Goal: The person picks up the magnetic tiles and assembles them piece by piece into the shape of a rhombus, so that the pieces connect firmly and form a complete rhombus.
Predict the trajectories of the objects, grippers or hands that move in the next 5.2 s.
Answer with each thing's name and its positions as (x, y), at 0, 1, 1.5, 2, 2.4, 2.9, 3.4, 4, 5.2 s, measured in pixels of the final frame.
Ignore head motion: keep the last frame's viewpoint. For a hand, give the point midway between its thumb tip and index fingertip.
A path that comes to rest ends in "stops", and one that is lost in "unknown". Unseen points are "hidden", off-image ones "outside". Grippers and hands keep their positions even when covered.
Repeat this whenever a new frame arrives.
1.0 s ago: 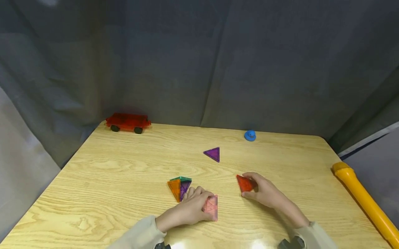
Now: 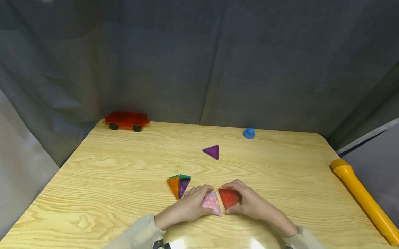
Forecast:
red triangular magnetic tile: (228, 197) (224, 203) stops
purple triangular magnetic tile: (213, 151) (213, 151) (213, 151) (213, 151) (213, 151) (213, 151) (213, 151) (217, 160) (228, 177)
right hand: (228, 197) (225, 200) (225, 201) (225, 201) (224, 177) (219, 166) (219, 165) (225, 173) (238, 183)

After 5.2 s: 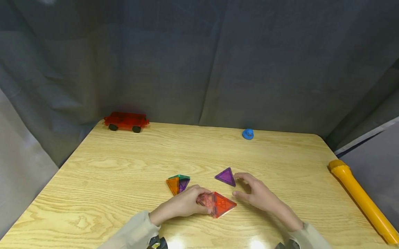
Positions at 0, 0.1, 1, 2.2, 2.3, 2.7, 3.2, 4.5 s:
pink triangular magnetic tile: (207, 202) (207, 202) (207, 202) (207, 201) (207, 201) (207, 198) (208, 192) (214, 190)
red triangular magnetic tile: (223, 205) (223, 205) (223, 205) (222, 203) (222, 203) (221, 201) (218, 198) (217, 198)
purple triangular magnetic tile: (227, 177) (227, 177) (227, 176) (229, 189) (229, 190) (228, 188) (226, 188) (222, 190)
left hand: (217, 199) (217, 199) (218, 199) (217, 199) (217, 198) (216, 194) (217, 188) (222, 189)
right hand: (237, 183) (237, 181) (233, 173) (233, 184) (233, 184) (233, 180) (232, 184) (224, 189)

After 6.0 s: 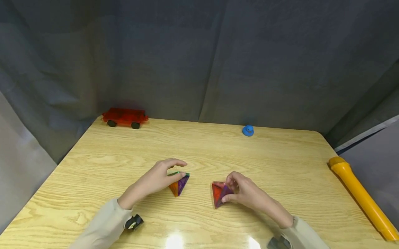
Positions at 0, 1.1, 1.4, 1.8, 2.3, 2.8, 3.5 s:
pink triangular magnetic tile: (219, 184) (216, 177) (213, 175) (211, 175) hidden hidden hidden
red triangular magnetic tile: (217, 193) (213, 185) (210, 183) (208, 182) hidden hidden hidden
purple triangular magnetic tile: (225, 194) (220, 186) (218, 185) (216, 184) (212, 183) (211, 182) (211, 175)
orange, green and purple magnetic tile pyramid: (178, 184) (190, 185) (195, 185) (198, 185) (198, 186) (198, 185) (199, 177)
left hand: (193, 168) (197, 179) (201, 179) (204, 179) (205, 176) (206, 176) (208, 169)
right hand: (229, 191) (221, 182) (219, 180) (217, 180) (214, 179) (212, 177) (212, 169)

